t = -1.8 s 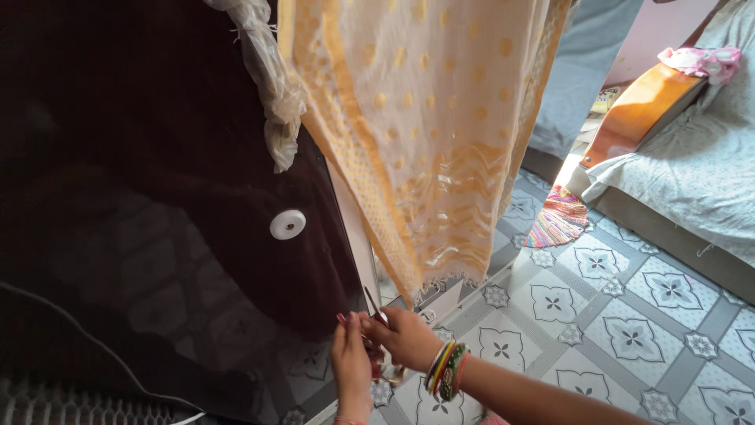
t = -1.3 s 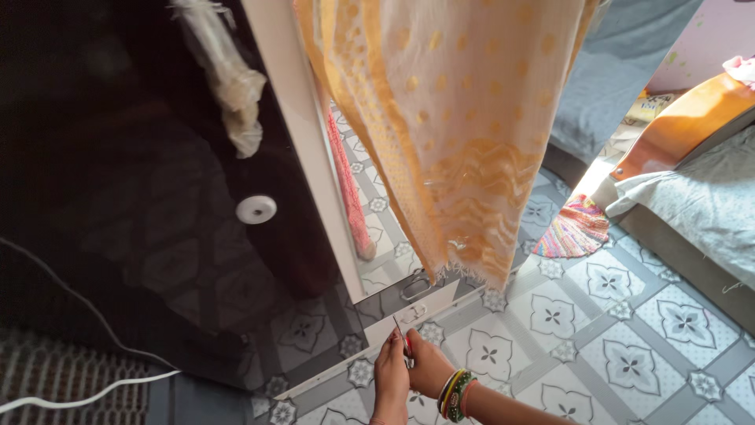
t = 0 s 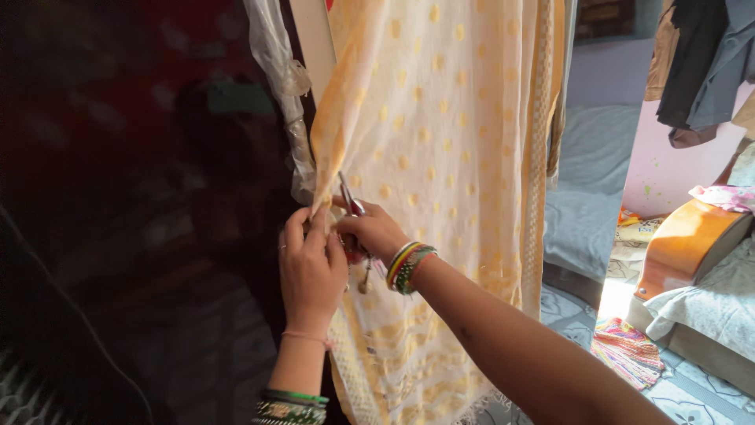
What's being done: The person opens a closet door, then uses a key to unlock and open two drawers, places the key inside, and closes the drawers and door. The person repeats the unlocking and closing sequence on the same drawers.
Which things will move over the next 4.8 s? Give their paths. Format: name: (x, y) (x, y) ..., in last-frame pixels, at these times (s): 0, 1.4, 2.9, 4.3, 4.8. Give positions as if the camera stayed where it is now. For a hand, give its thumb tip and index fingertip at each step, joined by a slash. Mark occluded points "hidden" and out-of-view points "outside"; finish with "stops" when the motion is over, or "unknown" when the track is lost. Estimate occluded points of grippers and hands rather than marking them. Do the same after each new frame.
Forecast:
key bunch with red keychain: (356, 242) (360, 238) (372, 250) (415, 362) (439, 400)
yellow and white fringed cloth: (425, 201) (433, 184) (406, 178) (376, 245) (406, 328)
left hand: (334, 233)/(325, 203) (299, 217)/(310, 214) (243, 246)/(252, 240) (259, 263)/(234, 239) (372, 364)/(317, 343)
right hand: (334, 226)/(327, 209) (331, 206)/(338, 211) (344, 226)/(349, 229) (389, 348)/(396, 350) (413, 388)/(420, 388)

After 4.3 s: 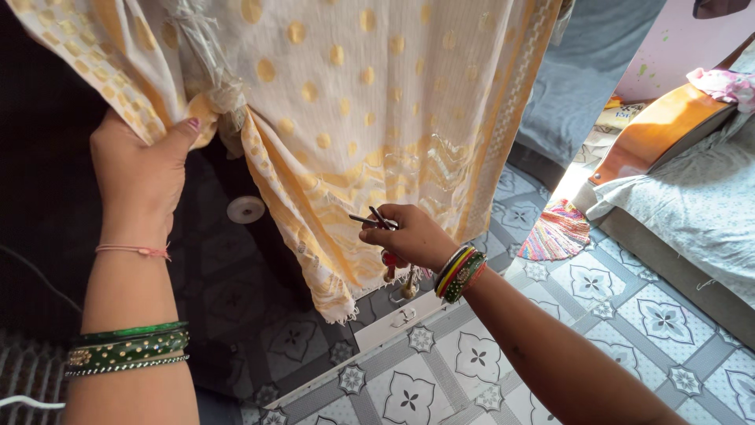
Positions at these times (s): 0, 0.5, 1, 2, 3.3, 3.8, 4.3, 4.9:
key bunch with red keychain: (390, 250) (409, 286) (406, 282) (406, 322) (417, 314) (413, 312) hidden hidden
yellow and white fringed cloth: (354, 124) (339, 212) stops
black drawer with metal handle: (395, 297) (395, 297) (395, 297) (395, 297) (395, 297) (469, 281) (476, 290) (476, 325)
left hand: (198, 119)/(159, 80) (344, 250)/(281, 224) (404, 291)/(372, 265) (412, 326)/(392, 290) (418, 341)/(411, 308) (407, 323)/(412, 293) (414, 334)/(422, 303) (464, 397)/(464, 362)
right hand: (364, 234)/(370, 237) (384, 274)/(390, 274) (403, 288)/(402, 276) (411, 315)/(417, 307) (431, 322)/(424, 313) (424, 318)/(421, 311) (430, 331)/(430, 327) (470, 385)/(470, 381)

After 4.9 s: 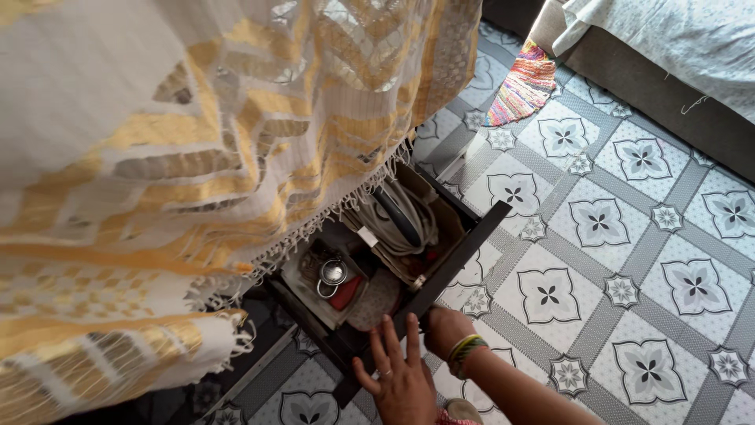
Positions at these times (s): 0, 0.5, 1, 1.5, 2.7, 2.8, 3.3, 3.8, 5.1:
key bunch with red keychain: hidden (477, 306) (373, 270) (343, 307) (361, 358) (364, 360) (366, 352) (335, 325) (369, 315)
small grey tray of trinkets: (327, 279) (327, 279) (327, 279) (327, 279) (331, 290) stops
left hand: (419, 357)/(409, 312) (373, 344)/(345, 328) (350, 345)/(315, 336) (365, 334)/(310, 314) (362, 362)/(351, 349) (364, 360)/(350, 352) (367, 357)/(355, 341) (340, 333)/(330, 329) (377, 330)/(368, 325)
right hand: (430, 330)/(431, 325) (459, 314)/(455, 308) (361, 272)/(363, 278) (336, 322)/(340, 309) (339, 314)/(333, 302) (338, 324)/(328, 316) (372, 287)/(373, 288) (376, 328)/(364, 309) (369, 329)/(371, 319)

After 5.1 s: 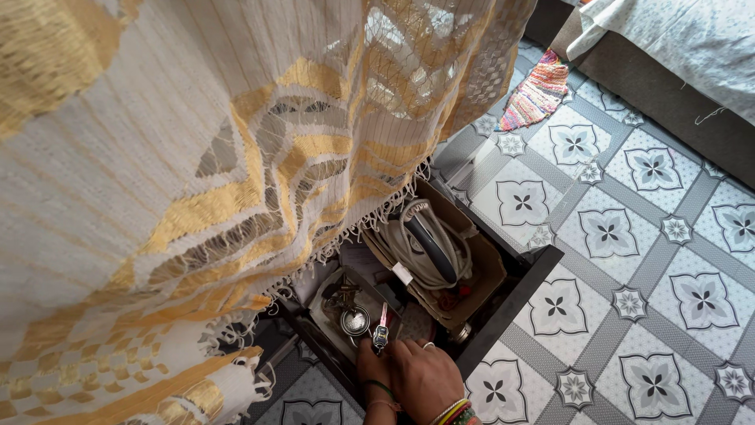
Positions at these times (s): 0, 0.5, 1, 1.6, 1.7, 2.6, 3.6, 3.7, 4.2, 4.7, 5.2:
key bunch with red keychain: (380, 334) (382, 329) (368, 323) stops
black drawer with metal handle: (419, 295) (422, 291) (422, 286) (414, 293) (414, 293) (402, 297) (359, 251) (359, 245) (373, 268) (399, 297) (388, 298)
left hand: (388, 349)/(379, 345) (385, 335)/(380, 324) (362, 350)/(355, 330) (324, 381)/(314, 368) (320, 382)/(313, 368) (338, 385)/(328, 366) (292, 303)/(277, 288) (290, 299)/(278, 288) (310, 327)/(292, 311) (352, 385)/(333, 364) (336, 397)/(325, 382)
right hand: (390, 364)/(391, 353) (394, 364)/(398, 357) (392, 362)/(393, 352) (430, 334)/(433, 313) (430, 330)/(428, 313) (365, 368)/(374, 362) (302, 288)/(313, 280) (300, 278)/(305, 261) (319, 315)/(331, 305) (373, 374)/(381, 360) (386, 303)/(380, 289)

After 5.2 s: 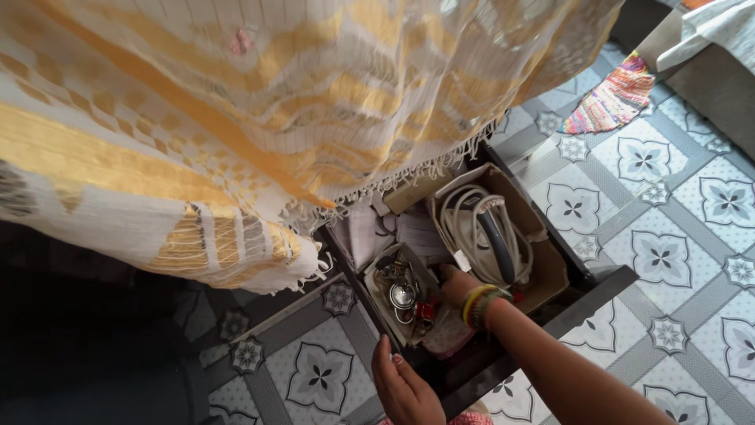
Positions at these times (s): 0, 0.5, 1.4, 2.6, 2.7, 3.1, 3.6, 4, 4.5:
black drawer with metal handle: (466, 274) (471, 270) (472, 267) (478, 265) (478, 265) (478, 265) (478, 265) (480, 267) (469, 247)
small grey tray of trinkets: (403, 293) (406, 275) (434, 266) stops
cardboard box holding an iron: (498, 244) (498, 244) (487, 246) (517, 234) stops
left hand: (393, 354)/(382, 339) (398, 356)/(387, 337) (404, 354)/(393, 336) (424, 351)/(388, 329) (406, 359)/(386, 331) (404, 358)/(386, 331) (408, 355)/(389, 334) (411, 354)/(392, 334) (393, 321)/(379, 301)
right hand: (442, 286)/(438, 271) (455, 268)/(461, 267) (444, 285)/(446, 282) (428, 357)/(433, 329) (459, 374)/(463, 351) (486, 330)/(483, 321) (429, 361)/(433, 319) (451, 367)/(454, 334) (432, 339)/(452, 350)

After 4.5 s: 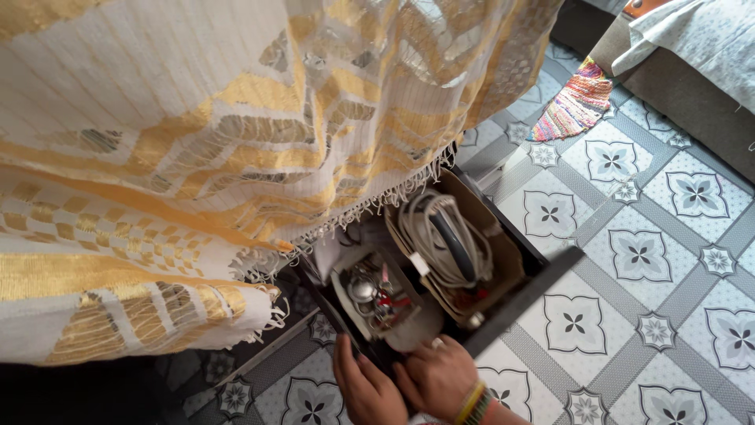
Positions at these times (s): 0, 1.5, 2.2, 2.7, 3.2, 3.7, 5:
yellow and white fringed cloth: (248, 142) (251, 117) (280, 58) stops
black drawer with metal handle: (425, 272) (400, 230) (375, 240) (356, 243) (345, 228) (338, 219) (332, 221)
small metal drawer key: hidden hidden hidden hidden (389, 284) hidden (363, 253)
left hand: (359, 356)/(343, 336) (308, 227)/(325, 206) (328, 230)/(310, 216) (330, 275)/(300, 243) (331, 266)/(310, 238) (329, 267)/(312, 242) (335, 276)/(320, 237)
right hand: (398, 370)/(419, 380) (319, 266)/(314, 236) (298, 244)/(297, 230) (305, 271)/(305, 233) (312, 268)/(312, 229) (320, 267)/(314, 227) (363, 247)/(366, 251)

